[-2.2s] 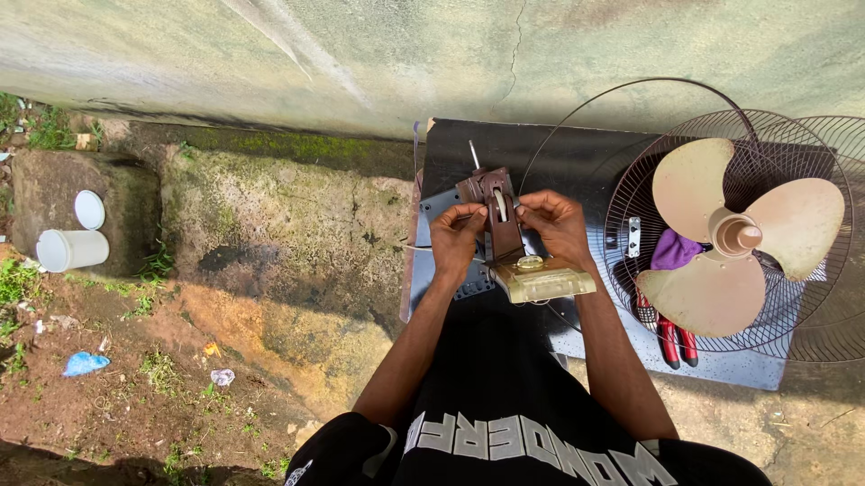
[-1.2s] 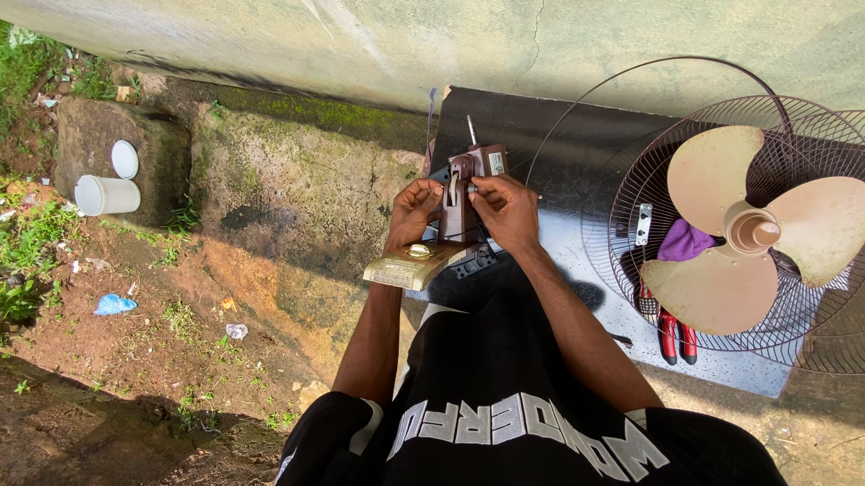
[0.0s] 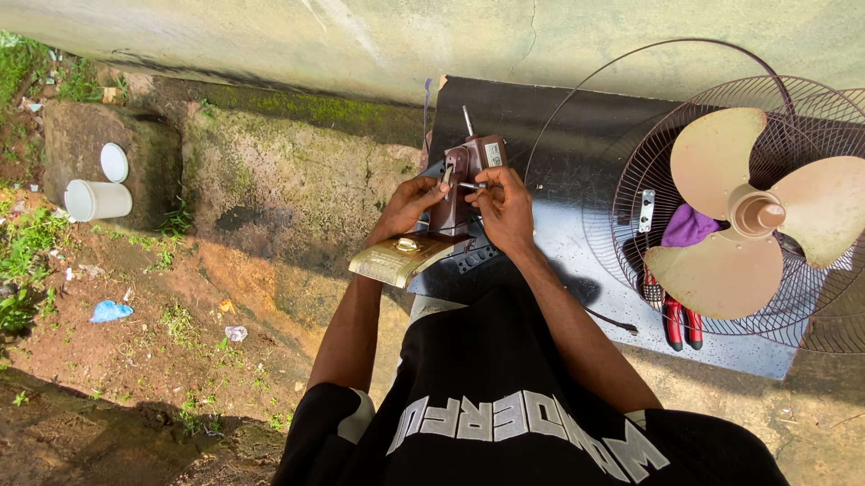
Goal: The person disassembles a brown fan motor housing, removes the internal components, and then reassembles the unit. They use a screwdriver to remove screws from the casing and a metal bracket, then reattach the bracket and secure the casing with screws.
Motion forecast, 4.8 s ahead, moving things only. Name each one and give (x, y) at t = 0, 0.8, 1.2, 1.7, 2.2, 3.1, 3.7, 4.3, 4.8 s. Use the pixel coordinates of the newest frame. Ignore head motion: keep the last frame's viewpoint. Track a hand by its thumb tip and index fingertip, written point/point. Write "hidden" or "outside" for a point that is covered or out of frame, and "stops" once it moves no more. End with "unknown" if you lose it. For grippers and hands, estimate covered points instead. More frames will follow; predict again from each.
brown fan motor assembly with gold control base: (451, 203) (425, 224) (418, 229) (416, 230) (419, 227) stops
metal bolt with black knob: (474, 186) (427, 214) (424, 214) (397, 225) (397, 228) (407, 235) (408, 240) hidden hidden
left hand: (447, 187)/(446, 188) (431, 237)/(434, 226) (422, 233)/(428, 224) (420, 248)/(425, 225) (421, 252)/(425, 224) (423, 261)/(426, 216) (423, 262)/(425, 224) (430, 262)/(431, 241) (432, 262)/(431, 243)
right hand: (481, 190)/(478, 179) (431, 220)/(430, 205) (427, 223)/(429, 207) (401, 230)/(396, 214) (400, 236)/(396, 222) (405, 242)/(404, 228) (409, 237)/(411, 236) (410, 240)/(411, 237) (405, 238)/(410, 228)

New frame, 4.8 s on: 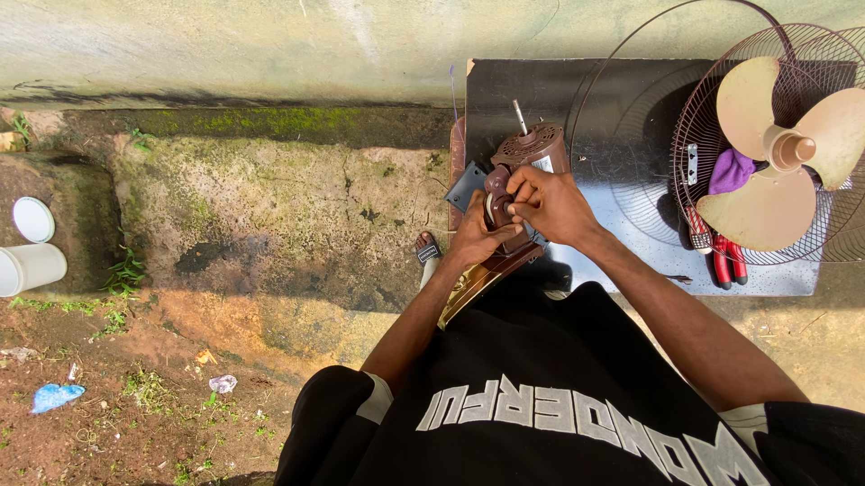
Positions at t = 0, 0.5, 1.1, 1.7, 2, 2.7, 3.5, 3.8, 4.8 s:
metal bolt with black knob: hidden (508, 207) (507, 205) (508, 208) (516, 203) (537, 191) (543, 186) (548, 184) (522, 186)
left hand: (523, 232)/(515, 215) (522, 230)/(515, 209) (516, 233)/(506, 201) (517, 228)/(505, 201) (518, 230)/(506, 203) (517, 218)/(506, 198) (516, 212)/(507, 199) (511, 212)/(485, 210) (520, 192)/(515, 179)
right hand: (512, 208)/(513, 196) (512, 210)/(514, 202) (506, 213)/(512, 198) (510, 210)/(514, 204) (513, 211)/(514, 203) (550, 191)/(549, 183) (533, 195)/(542, 176) (537, 191)/(540, 175) (524, 197)/(531, 178)

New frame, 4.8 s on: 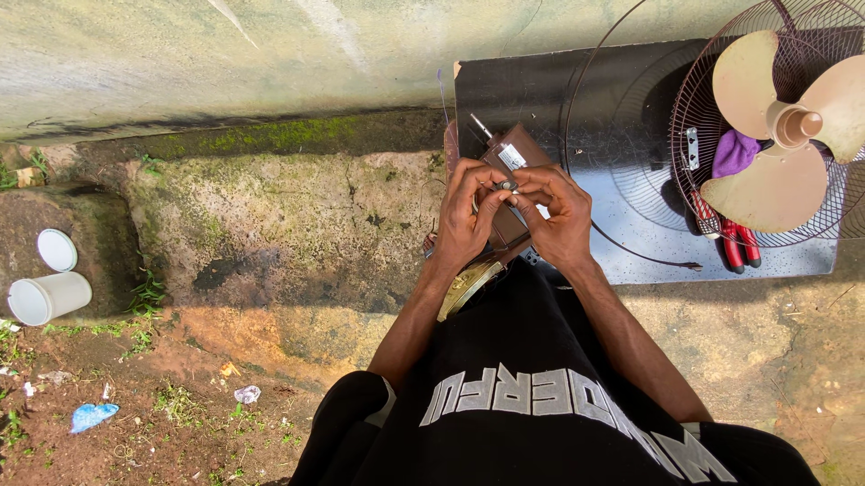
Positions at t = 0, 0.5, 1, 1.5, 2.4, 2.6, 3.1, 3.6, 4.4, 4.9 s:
metal bolt with black knob: (508, 185) (500, 184) (517, 190) (517, 185) (531, 187) (528, 187) (526, 187) (507, 188) (507, 185) (515, 183)
small metal nut: (499, 186) (465, 173) (468, 199) (476, 195) (493, 183) (495, 186) (491, 185) (488, 190) (487, 193) hidden
left hand: (506, 191)/(501, 178) (481, 178)/(484, 165) (467, 206)/(465, 200) (474, 202)/(472, 197) (488, 186)/(486, 181) (496, 191)/(488, 191) (490, 190)/(483, 189) (485, 192)/(482, 190) (480, 195)/(478, 192) (486, 203)/(486, 186)
right hand: (511, 196)/(516, 176) (503, 198)/(495, 172) (517, 185)/(529, 176) (518, 183)/(529, 177) (527, 186)/(539, 181) (525, 186)/(538, 181) (522, 188)/(535, 181) (508, 193)/(517, 191) (512, 184)/(523, 179) (514, 183)/(525, 175)

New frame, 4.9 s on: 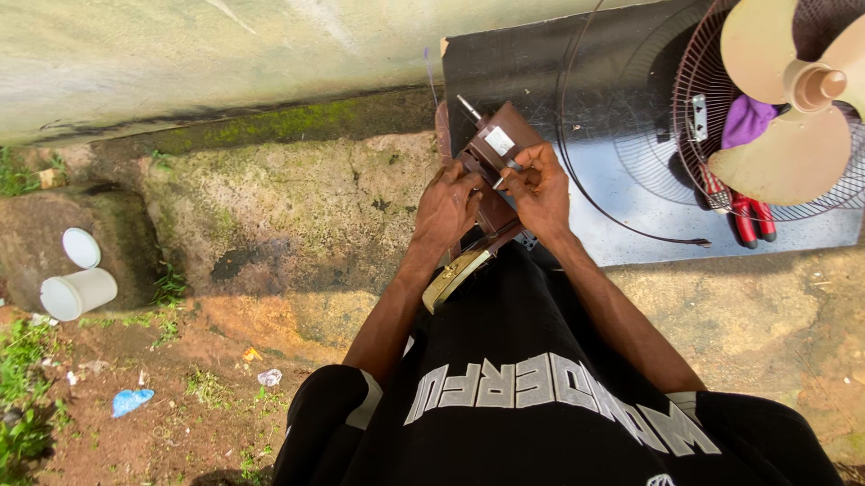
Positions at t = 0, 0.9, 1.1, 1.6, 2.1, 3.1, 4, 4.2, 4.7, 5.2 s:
brown fan motor assembly with gold control base: (489, 197) (481, 195) (484, 192) (499, 189) (522, 149) (554, 154) (558, 167) (559, 164) stops
metal bolt with black knob: (507, 171) hidden hidden hidden hidden (598, 153) (588, 135) (585, 137) (586, 137) (598, 129)
left hand: (478, 192)/(478, 175) (449, 184)/(447, 187) (468, 184)/(474, 185) (504, 180)/(485, 174) (533, 148)/(510, 131) (569, 178)/(538, 146) (570, 185)/(551, 144) (570, 184)/(552, 144) (569, 187)/(548, 145) (571, 185)/(552, 137)
right hand: (505, 171)/(516, 163) (493, 196)/(501, 189) (493, 179)/(487, 175) (521, 164)/(511, 156) (553, 129)/(536, 133) (581, 154)/(571, 145) (567, 143)/(567, 139) (569, 145)/(567, 140) (568, 149)/(574, 141) (588, 134)/(586, 127)

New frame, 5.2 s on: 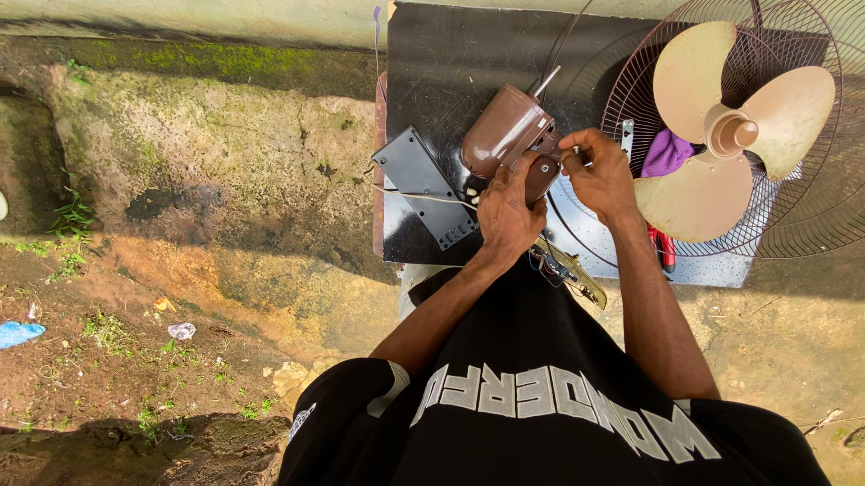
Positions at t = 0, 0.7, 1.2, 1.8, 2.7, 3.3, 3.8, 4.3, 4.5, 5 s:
brown fan motor assembly with gold control base: (535, 173) (524, 146) (483, 129) (448, 142) (440, 151) (460, 149) (461, 147) stops
metal bolt with black knob: (576, 153) (576, 135) (521, 107) (471, 115) (462, 115) (478, 123) (481, 127) (483, 128) stops
left hand: (543, 203)/(531, 154) (526, 164)/(516, 128) (469, 129)/(467, 106) (428, 143)/(435, 115) (421, 144)/(430, 121) (448, 149)/(454, 122) (448, 149)/(455, 121) (449, 148)/(456, 122) stops
right hand: (566, 155)/(565, 148) (591, 135)/(592, 133) (533, 113)/(537, 111) (481, 120)/(486, 117) (463, 125)/(469, 127) (480, 127)/(488, 119) (486, 127)/(488, 129) (492, 128)/(495, 135) (493, 126)/(495, 142) (487, 146)/(490, 125)

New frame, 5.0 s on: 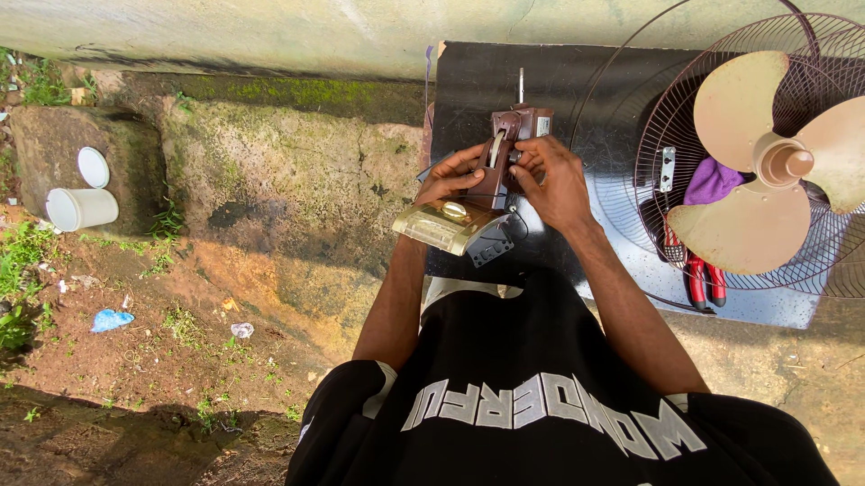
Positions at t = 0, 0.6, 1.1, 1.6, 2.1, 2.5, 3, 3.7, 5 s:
right hand: (514, 171)/(518, 150) (516, 158)/(517, 155) (522, 154)/(522, 160) (526, 148)/(523, 165) (524, 154)/(525, 172) (526, 161)/(532, 165) (529, 142)/(524, 172) (524, 165)/(533, 168) (532, 152)/(528, 153)

